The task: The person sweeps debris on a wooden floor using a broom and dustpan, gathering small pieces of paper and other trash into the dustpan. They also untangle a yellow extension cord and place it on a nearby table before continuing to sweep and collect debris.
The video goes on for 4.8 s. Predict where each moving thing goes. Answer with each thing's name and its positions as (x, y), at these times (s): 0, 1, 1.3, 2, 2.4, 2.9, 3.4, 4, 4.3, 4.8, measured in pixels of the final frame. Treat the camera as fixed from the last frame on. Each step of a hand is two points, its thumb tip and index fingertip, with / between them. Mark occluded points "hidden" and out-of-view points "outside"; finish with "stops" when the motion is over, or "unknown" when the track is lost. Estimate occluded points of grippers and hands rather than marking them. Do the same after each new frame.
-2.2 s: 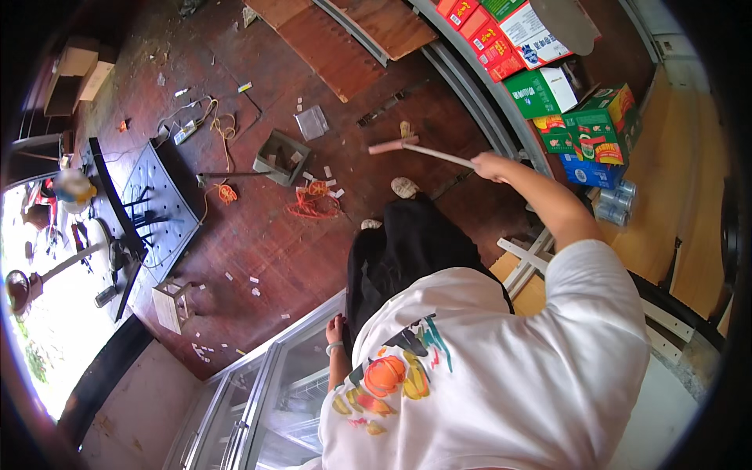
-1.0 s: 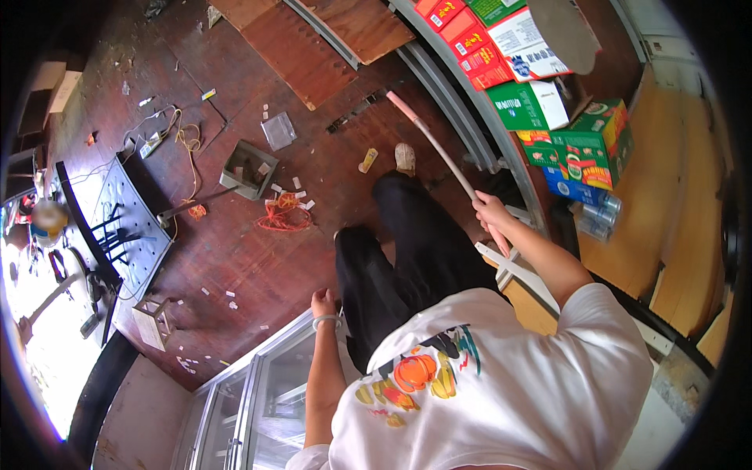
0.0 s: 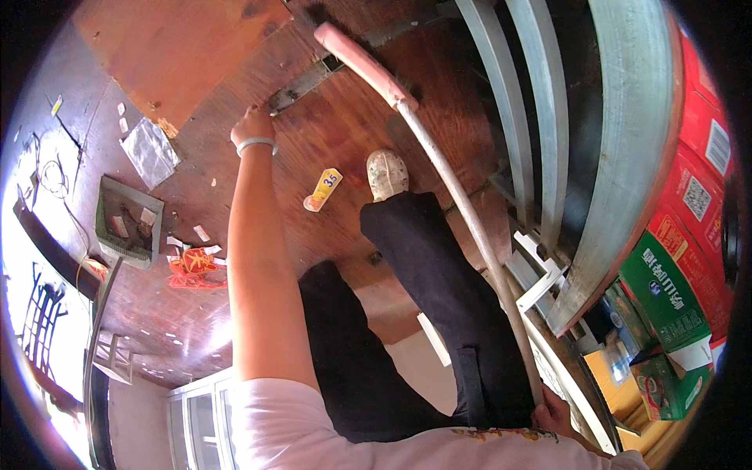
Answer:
pink broom: (456, 194) (467, 188) (455, 221) (501, 439) (470, 381) (457, 392) (443, 385) (480, 379) (454, 394) (450, 367)
yellow price tag: (324, 188) (331, 192) (225, 221) (194, 212) stops
left hand: (262, 117)/(263, 114) (325, 201)/(315, 195) (243, 237)/(215, 254) (326, 431)/(312, 432) (325, 430)/(314, 430) (320, 430)/(310, 428) (325, 433)/(311, 430) (327, 425)/(316, 423) stops
right hand: (538, 405)/(536, 387) (542, 405)/(547, 380) (542, 416)/(554, 390) (570, 442)/(572, 433) (527, 396)/(527, 376) (521, 397)/(516, 379) (513, 393)/(508, 371) (538, 390)/(537, 373) (525, 398)/(523, 378) (516, 382)/(512, 361)

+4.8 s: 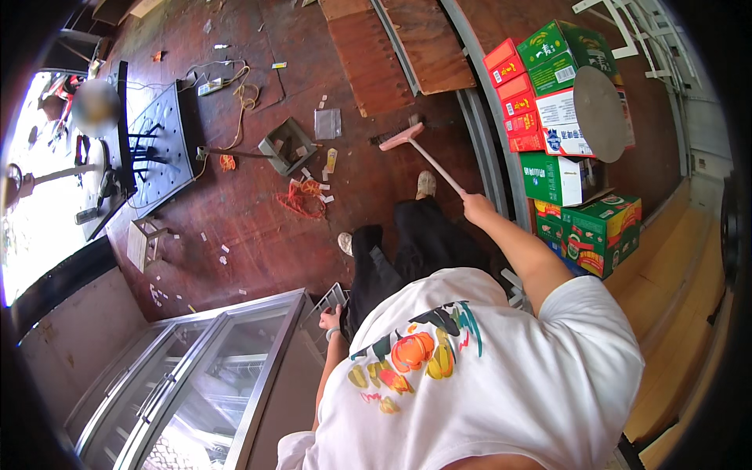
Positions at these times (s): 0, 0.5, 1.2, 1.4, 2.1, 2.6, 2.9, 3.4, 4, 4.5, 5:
pink broom: (437, 167) (449, 162) (321, 133) (327, 119) (334, 220) (292, 157) (334, 207) (313, 118) (271, 217) (256, 173) (265, 285)
gray-green long-handled dustpan: (287, 147) (287, 147) (284, 148) (283, 152) (268, 276) (276, 275) (278, 266) (294, 262) (325, 255) (345, 261) (344, 260)
yellow price tag: (331, 161) (331, 161) (331, 161) (331, 161) (331, 161) (331, 161) (331, 161) (296, 142) (262, 94) (239, 62) (239, 62)
tangled red string: (302, 199) (302, 199) (302, 199) (302, 199) (302, 199) (260, 173) (242, 166) (242, 166) (242, 166) (237, 159) (238, 149)
clear plastic bag: (328, 123) (328, 123) (328, 123) (328, 123) (328, 123) (328, 123) (328, 123) (317, 123) (248, 26) stops
left hand: (340, 304)/(329, 309) (297, 281)/(285, 281) (219, 158)/(209, 144) (221, 170)/(213, 176) (302, 381)/(315, 382) (338, 383)/(350, 379) (340, 377)/(352, 374) (344, 371)/(357, 368) (348, 349)/(361, 349) (350, 340)/(361, 340) (346, 334)/(356, 331)
right hand: (466, 200)/(463, 192) (461, 192)/(457, 192) (331, 155)/(331, 153) (358, 136)/(357, 135) (361, 206)/(364, 204) (329, 139)/(320, 140) (366, 180)/(363, 183) (346, 95)/(342, 99) (294, 202)/(294, 203) (284, 162)/(284, 163) (273, 266)/(274, 264)

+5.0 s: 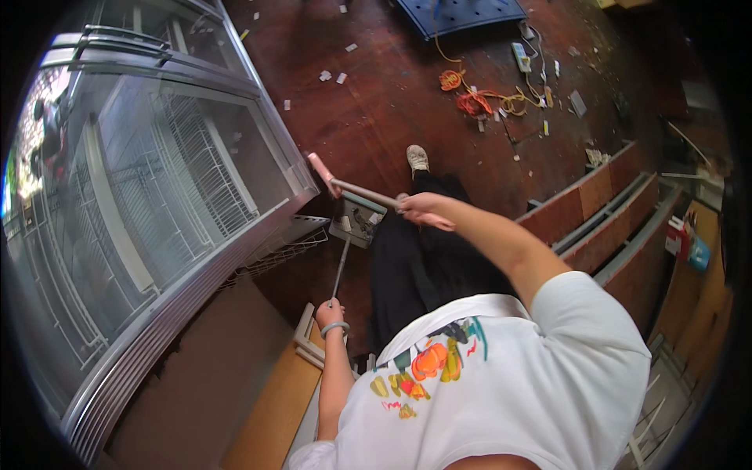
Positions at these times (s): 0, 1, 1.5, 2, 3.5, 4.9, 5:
pink broom: (367, 195) (308, 83) (468, 68) outside (440, 99) (561, 127) (550, 141)
gray-green long-handled dustpan: (356, 221) (343, 154) (334, 113) (322, 94) (342, 131) (398, 150) (401, 146)
tangled red string: (474, 103) (474, 103) (472, 96) (550, 108) stops
yellow cord with orange coil: (450, 80) (450, 80) (459, 82) (460, 83) (460, 83) (554, 77) (558, 87)
left hand: (333, 297)/(338, 304) (350, 261)/(359, 266) (320, 204)/(327, 213) (302, 179)/(306, 188) (299, 232)/(307, 241) (336, 246)/(347, 253) (337, 245)/(349, 251)
right hand: (397, 207)/(402, 210) (334, 87)/(339, 88) (504, 87)/(501, 91) (396, 6)/(391, 5) (469, 133)/(464, 131) (576, 165)/(574, 164) (572, 177)/(564, 173)

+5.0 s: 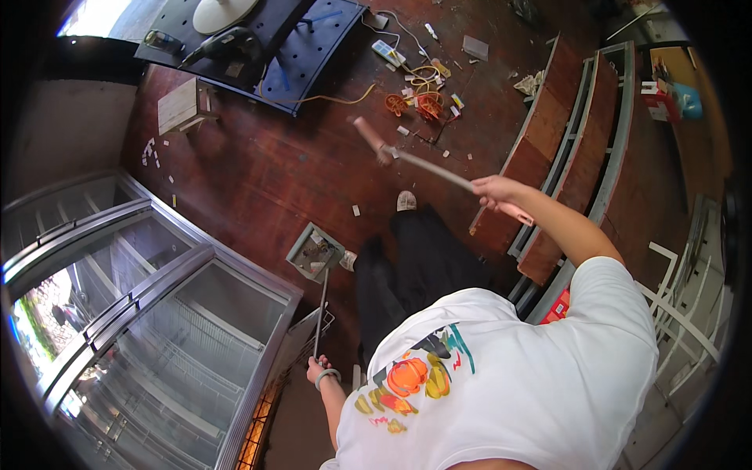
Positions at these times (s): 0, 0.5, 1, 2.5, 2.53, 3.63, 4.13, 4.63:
pink broom: (430, 168) (415, 203) (471, 152) (182, 172) (179, 177) (135, 175) (111, 114) (136, 184)
gray-green long-handled dustpan: (315, 254) (317, 242) (323, 203) (241, 249) (241, 247) (180, 228) (159, 210) (173, 209)
yellow cord with orange coil: (396, 105) (396, 105) (409, 86) hidden hidden hidden hidden hidden
left hand: (309, 356)/(319, 357) (301, 346)/(312, 349) (290, 300)/(299, 303) (278, 303)/(288, 305) (278, 304)/(289, 306) (184, 256)/(184, 248) (160, 240)/(158, 234) (166, 237)/(166, 228)
right hand: (473, 191)/(466, 187) (451, 216)/(451, 217) (508, 191)/(502, 190) (193, 143)/(191, 141) (189, 150)/(187, 147) (135, 150)/(133, 146) (110, 94)/(114, 93) (136, 163)/(138, 162)

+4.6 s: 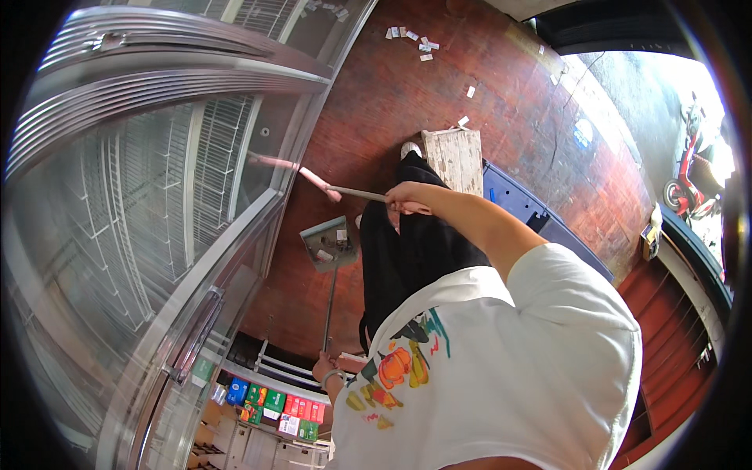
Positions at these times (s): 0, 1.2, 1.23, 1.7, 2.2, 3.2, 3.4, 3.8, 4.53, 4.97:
pink broom: (357, 194) (401, 55) (404, 55) (532, 76) outside outside outside outside outside outside
gray-green long-handled dustpan: (328, 244) (340, 141) (338, 138) (343, 116) (381, 75) (413, 6) (407, 16) (416, 15) outside outside
left hand: (321, 350)/(331, 357) (284, 258)/(283, 273) (283, 256)/(281, 272) (294, 221)/(289, 238) (332, 191)/(335, 213) (398, 101)/(400, 122) (408, 110)/(411, 132) (380, 104)/(382, 125) (386, 64)/(391, 86) (413, 63)/(422, 85)
right hand: (390, 200)/(392, 204) (419, 76)/(425, 84) (428, 81)/(433, 89) (554, 121)/(548, 114) (479, 29)/(477, 31) outside outside outside outside outside

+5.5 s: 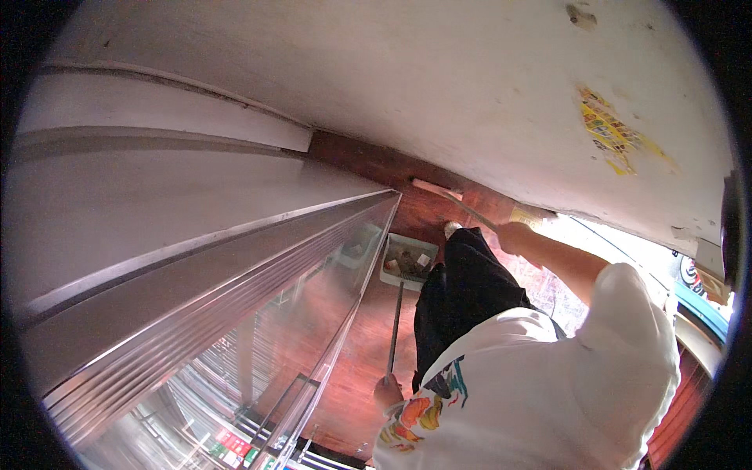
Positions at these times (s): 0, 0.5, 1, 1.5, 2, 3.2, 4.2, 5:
pink broom: (472, 213) (335, 156) (345, 147) (486, 217) (527, 278) (566, 340) (585, 347) (570, 339)
gray-green long-handled dustpan: (408, 263) (408, 261) (404, 265) (408, 263) (416, 278) (468, 287) (491, 281) (487, 281)
left hand: (389, 372)/(393, 380) (397, 374)/(403, 382) (407, 379)/(414, 389) (386, 369)/(387, 381) (365, 357)/(362, 364) (384, 336)/(380, 346) (403, 335)/(397, 342) (399, 332)/(394, 339)
right hand: (502, 244)/(502, 238) (347, 160)/(349, 161) (365, 164)/(358, 165) (523, 248)/(511, 239) (541, 318)/(539, 315) (557, 365)/(557, 359) (576, 374)/(575, 368) (560, 369)/(560, 367)

